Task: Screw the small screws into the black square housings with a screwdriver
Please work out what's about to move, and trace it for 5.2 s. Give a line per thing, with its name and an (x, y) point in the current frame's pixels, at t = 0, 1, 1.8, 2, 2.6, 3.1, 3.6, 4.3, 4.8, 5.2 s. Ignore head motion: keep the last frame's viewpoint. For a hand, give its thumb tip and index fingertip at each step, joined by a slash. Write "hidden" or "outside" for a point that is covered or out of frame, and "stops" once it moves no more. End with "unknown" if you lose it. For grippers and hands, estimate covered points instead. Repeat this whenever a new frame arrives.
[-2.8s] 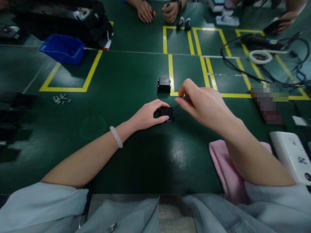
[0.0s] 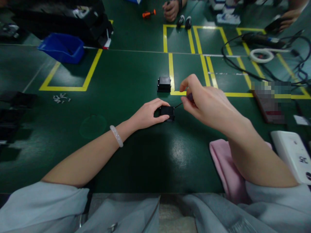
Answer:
right hand: (184, 99)/(180, 90) (183, 99)/(180, 92) (183, 99)/(180, 92) (181, 99)/(181, 95) (182, 98)/(181, 93) (184, 98)/(181, 92) (183, 97)/(182, 91) (180, 98)/(182, 97) (181, 98)/(180, 93) (183, 99)/(180, 92)

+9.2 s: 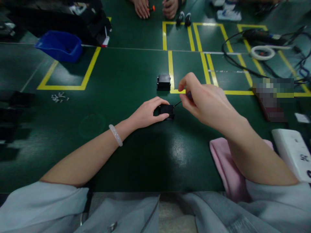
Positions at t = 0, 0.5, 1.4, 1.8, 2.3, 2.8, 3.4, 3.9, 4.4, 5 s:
right hand: (183, 96)/(179, 88) (183, 96)/(180, 88) (187, 94)/(181, 85) (185, 96)/(180, 87) (185, 96)/(180, 87) (185, 96)/(179, 87) (184, 96)/(179, 89) (184, 95)/(180, 88) (181, 95)/(179, 89) (184, 85)/(191, 86)

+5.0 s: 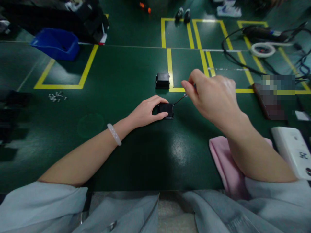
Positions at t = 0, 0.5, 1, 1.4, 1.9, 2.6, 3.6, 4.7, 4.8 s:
right hand: (183, 83)/(190, 84) (180, 90)/(181, 85) (181, 90)/(181, 86) (180, 90)/(181, 86) (182, 90)/(181, 86) (180, 91)/(179, 85) (182, 89)/(180, 85) (180, 90)/(180, 87) (180, 91)/(180, 86)

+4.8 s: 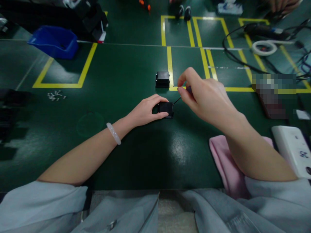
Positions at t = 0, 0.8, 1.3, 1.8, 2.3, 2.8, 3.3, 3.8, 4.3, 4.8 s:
left hand: (168, 114)/(169, 104) (169, 114)/(169, 104) (168, 114)/(169, 104) (168, 114)/(169, 104) (167, 115)/(169, 104) (167, 115)/(169, 105) (167, 115)/(169, 105) (167, 115)/(170, 104) (171, 108)/(171, 97) (174, 105)/(170, 102)
right hand: (180, 89)/(180, 84) (179, 89)/(178, 84) (178, 89)/(179, 85) (182, 89)/(179, 82) (179, 89)/(180, 84) (182, 88)/(179, 83) (180, 89)/(179, 83) (184, 87)/(179, 81) (183, 86)/(180, 79) (187, 87)/(181, 77)

